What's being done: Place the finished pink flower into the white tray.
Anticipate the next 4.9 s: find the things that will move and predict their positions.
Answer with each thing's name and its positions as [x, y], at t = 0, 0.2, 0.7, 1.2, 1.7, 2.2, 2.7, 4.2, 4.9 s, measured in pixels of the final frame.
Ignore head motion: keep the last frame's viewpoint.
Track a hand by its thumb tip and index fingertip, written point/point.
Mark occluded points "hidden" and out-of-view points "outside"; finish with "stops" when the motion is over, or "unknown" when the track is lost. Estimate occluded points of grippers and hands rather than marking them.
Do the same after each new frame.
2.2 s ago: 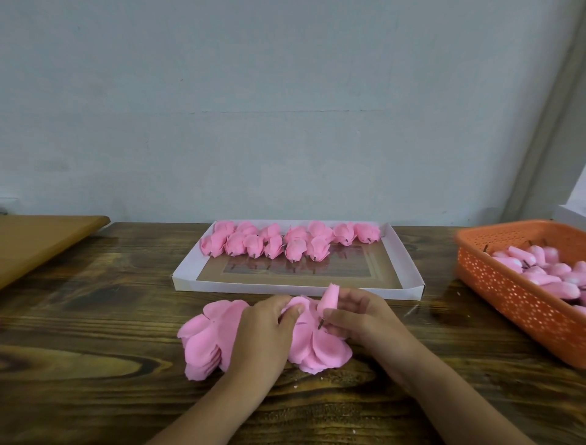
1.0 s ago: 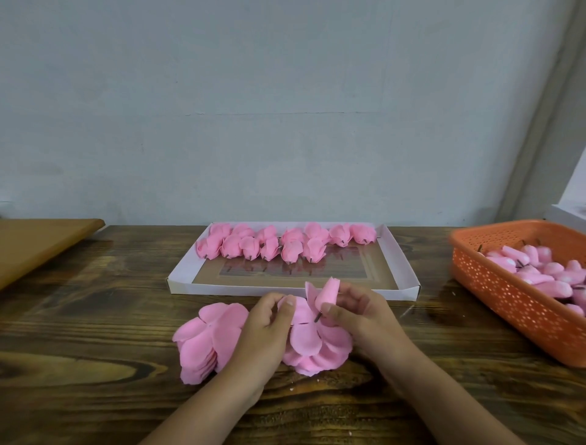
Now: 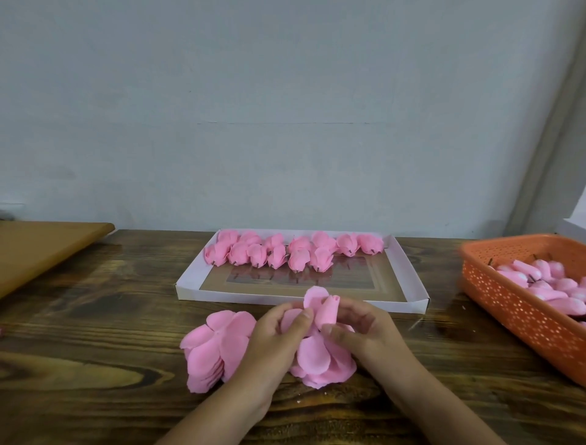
pink foam rose bud: [327, 312] [324, 314] [326, 310] [319, 318] [322, 312] [325, 310] [321, 315] [313, 313] [320, 315]
pink petal sheet: [313, 330] [313, 334] [318, 332] [315, 339] [320, 334] [324, 335] [318, 340] hidden hidden
left hand: [308, 309]/[314, 308] [304, 314]/[314, 318] [304, 324]/[312, 319] [301, 306]/[318, 319] [312, 318]/[321, 308] [322, 324]/[328, 305] [323, 324]/[327, 311] [323, 317]/[329, 313] [332, 320]/[339, 310]
right hand: [325, 325]/[314, 307] [326, 323]/[312, 315] [327, 322]/[318, 310] [320, 327]/[310, 311] [323, 318]/[313, 299] [324, 315]/[315, 303] [325, 315]/[314, 306] [324, 316]/[311, 329] [328, 312]/[327, 318]

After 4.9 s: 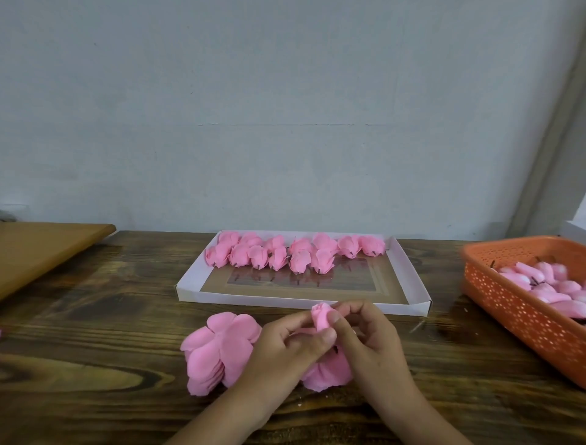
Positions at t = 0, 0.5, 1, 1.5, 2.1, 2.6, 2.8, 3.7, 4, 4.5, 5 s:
pink foam rose bud: [321, 317] [297, 297] [317, 320] [321, 323] [317, 319] [321, 316] [321, 313] [319, 318] [316, 315] [316, 316] [320, 323]
left hand: [333, 322]/[340, 313] [302, 310]/[298, 289] [319, 332]/[326, 308] [327, 335]/[333, 312] [332, 339]/[303, 310] [321, 323]/[318, 324] [317, 323]/[318, 303] [328, 329]/[324, 302] [319, 325]/[322, 304] [318, 324]/[319, 303] [324, 329]/[327, 308]
right hand: [329, 314]/[328, 321] [336, 313]/[324, 325] [345, 312]/[352, 301] [338, 323]/[335, 311] [328, 325]/[321, 314] [328, 327]/[316, 311] [329, 327]/[321, 312] [323, 332]/[319, 313] [325, 325]/[322, 309] [340, 322]/[343, 312] [324, 326]/[334, 322]

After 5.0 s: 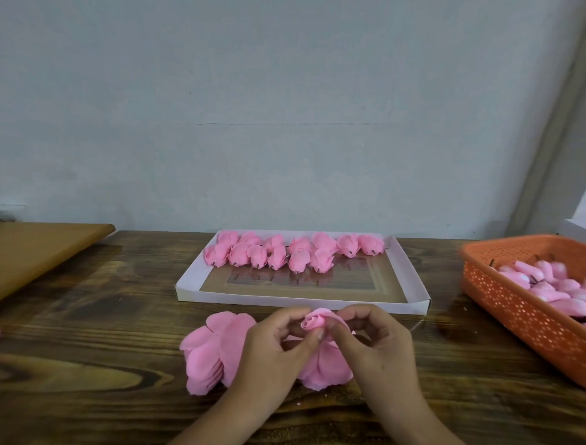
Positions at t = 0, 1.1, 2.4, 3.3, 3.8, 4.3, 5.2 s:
pink foam rose bud: [320, 322] [316, 325] [315, 322] [287, 329] [284, 337] [288, 340] [288, 342]
left hand: [323, 328]/[326, 307] [323, 330]/[324, 307] [349, 356]/[338, 307] [320, 310]/[329, 330] [306, 306]/[310, 344] [304, 303]/[311, 340] [297, 300]/[297, 336]
right hand: [324, 325]/[333, 321] [340, 326]/[325, 313] [323, 319]/[297, 316] [303, 361]/[294, 361] [280, 367]/[285, 384] [292, 360]/[291, 389] [292, 357]/[298, 390]

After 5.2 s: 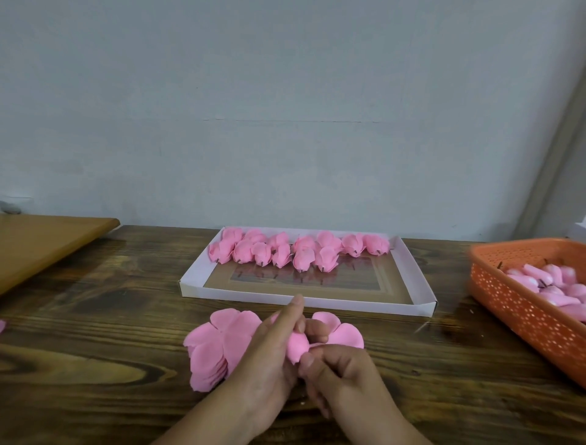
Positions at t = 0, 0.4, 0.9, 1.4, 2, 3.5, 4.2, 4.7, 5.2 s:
pink foam rose bud: [294, 341] [301, 336] [320, 329] [307, 313] [299, 307] [305, 314] [306, 314] [305, 313] [308, 322]
pink petal sheet: [335, 337] [335, 337] [335, 337] [335, 337] [335, 337] [335, 337] [335, 337] [328, 344] [349, 324]
left hand: [303, 299]/[304, 335] [312, 297]/[317, 331] [334, 346]/[331, 310] [318, 319]/[310, 294] [304, 313]/[300, 294] [309, 320]/[310, 303] [309, 321]/[310, 303] [308, 319]/[309, 302] [318, 327]/[313, 305]
right hand: [298, 356]/[303, 390] [310, 350]/[315, 375] [339, 334]/[356, 352] [346, 314]/[347, 339] [342, 342]/[350, 332] [358, 336]/[356, 339] [355, 330]/[356, 339] [350, 331]/[362, 345] [361, 319]/[366, 335]

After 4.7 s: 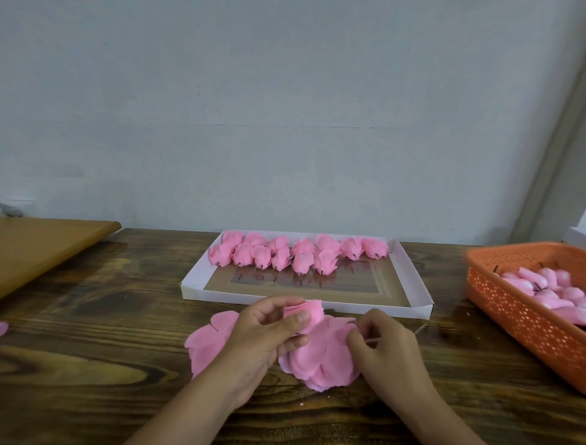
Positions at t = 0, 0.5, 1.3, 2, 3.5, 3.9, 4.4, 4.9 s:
pink foam rose bud: [304, 315] [307, 323] [305, 321] [304, 324] [312, 330] [316, 332] stops
pink petal sheet: [326, 344] [345, 324] [348, 315] [327, 329] [321, 343] [326, 341] hidden hidden
left hand: [307, 320]/[308, 303] [316, 328]/[312, 307] [316, 323]/[310, 303] [314, 326]/[314, 308] [315, 336]/[323, 310] [319, 340]/[329, 311] [321, 341]/[324, 309] [324, 342]/[318, 292]
right hand: [349, 333]/[360, 346] [359, 320]/[364, 336] [361, 327]/[374, 341] [345, 328]/[343, 309] [326, 327]/[313, 315] [332, 327]/[317, 317] [328, 330]/[319, 315] [330, 332]/[318, 313]

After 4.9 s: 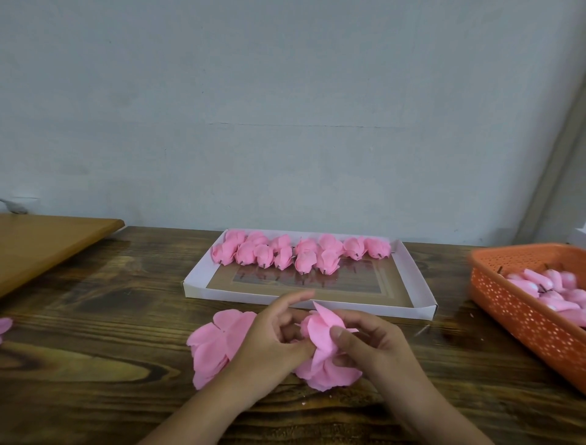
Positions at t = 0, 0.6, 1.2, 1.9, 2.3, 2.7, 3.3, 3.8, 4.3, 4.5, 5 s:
pink foam rose bud: [320, 331] [321, 337] [323, 329] [327, 333] [328, 335] [335, 343] [333, 336] [331, 334] [322, 327] [323, 325] [325, 320]
left hand: [326, 341]/[321, 292] [329, 340]/[326, 300] [321, 345]/[323, 294] [329, 345]/[320, 287] [332, 349]/[321, 288] [335, 360]/[325, 296] [329, 353]/[337, 330] [324, 349]/[335, 325] [320, 342]/[327, 331] [328, 343]/[324, 315] [335, 331]/[325, 300]
right hand: [332, 331]/[320, 313] [333, 326]/[319, 320] [324, 343]/[334, 302] [338, 321]/[336, 300] [366, 314]/[344, 297] [343, 327]/[336, 308] [319, 333]/[344, 296] [313, 344]/[326, 314] [332, 337]/[328, 313] [331, 335]/[326, 315] [330, 338]/[335, 310]

